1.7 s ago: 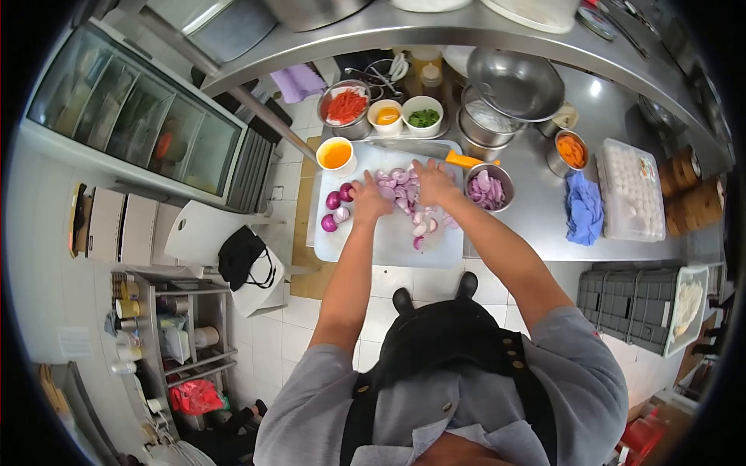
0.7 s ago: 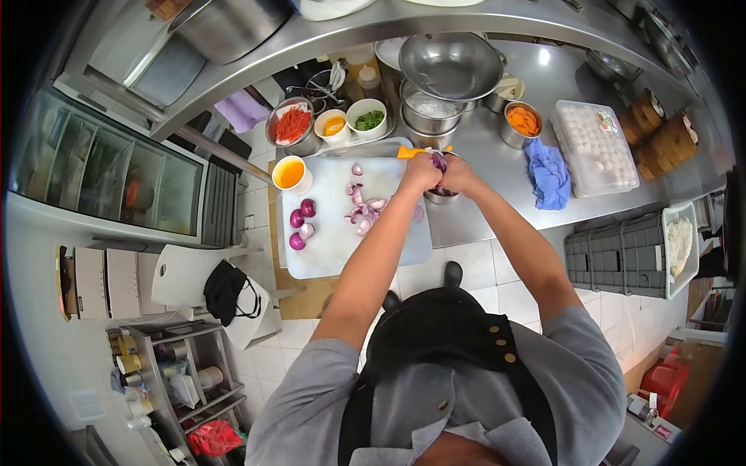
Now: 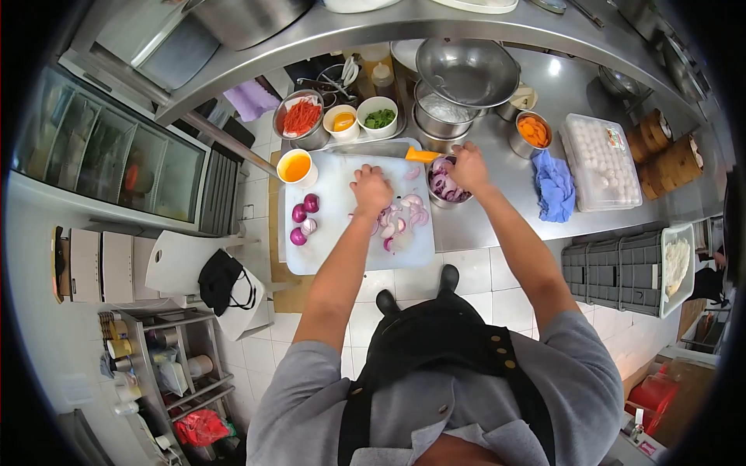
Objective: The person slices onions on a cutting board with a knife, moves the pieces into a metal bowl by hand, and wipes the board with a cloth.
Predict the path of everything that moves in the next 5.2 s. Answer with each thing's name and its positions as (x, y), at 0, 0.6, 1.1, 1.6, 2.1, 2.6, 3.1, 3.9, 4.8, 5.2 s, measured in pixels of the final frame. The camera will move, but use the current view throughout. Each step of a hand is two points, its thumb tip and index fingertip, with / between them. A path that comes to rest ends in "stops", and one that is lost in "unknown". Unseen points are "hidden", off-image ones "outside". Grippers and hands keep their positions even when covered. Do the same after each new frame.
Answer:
sliced red onion pieces: (400, 217) (400, 217) (400, 217) (367, 210) (454, 176) (486, 193) (486, 193) (486, 193) (369, 253) (381, 288)
left hand: (385, 184)/(378, 173) (367, 180)/(366, 163) (378, 256)/(348, 216) (376, 210)/(372, 195) (446, 178)/(449, 164) (418, 188)/(419, 174) (437, 165)/(446, 155) (466, 210)/(481, 196) (390, 268)/(413, 268) (389, 270)/(401, 264)
right hand: (449, 165)/(453, 156) (411, 205)/(402, 192) (416, 222)/(412, 191) (371, 222)/(364, 200) (449, 181)/(443, 161) (478, 181)/(479, 181) (508, 189)/(510, 185) (508, 253)/(502, 248) (393, 233)/(369, 230) (414, 209)/(405, 197)

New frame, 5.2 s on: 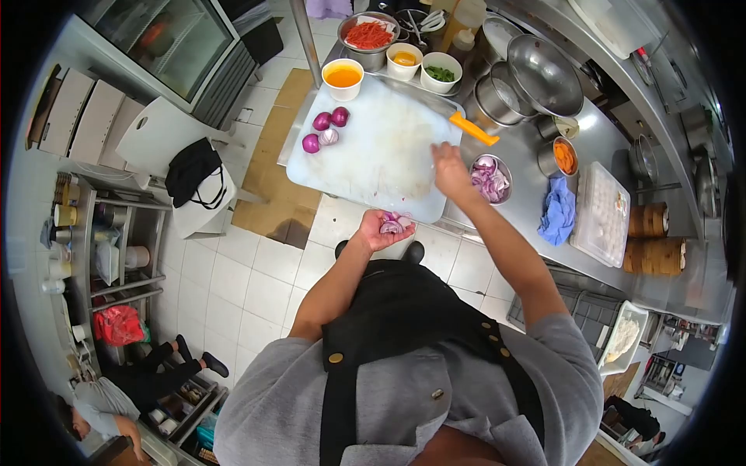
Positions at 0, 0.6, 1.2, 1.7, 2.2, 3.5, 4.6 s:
small metal bowl: (490, 179) (490, 179) (490, 179) (490, 179) (490, 179) (486, 180) (422, 112)
blue cloth: (558, 211) (558, 211) (558, 211) (558, 211) (558, 211) (552, 210) (368, 209)
sliced red onion pieces: (394, 224) (375, 223) (374, 221) (380, 222) (393, 222) (526, 186) (471, 110)
left hand: (390, 214)/(402, 214) (382, 209)/(397, 209) (381, 209)/(396, 212) (382, 210)/(399, 214) (386, 213)/(401, 218) (476, 176)/(475, 177) (393, 108)/(397, 109)
right hand: (441, 166)/(437, 151) (388, 212)/(379, 192) (397, 220)/(387, 206) (395, 226)/(388, 207) (438, 165)/(435, 149) (546, 202)/(553, 201) (385, 220)/(372, 209)

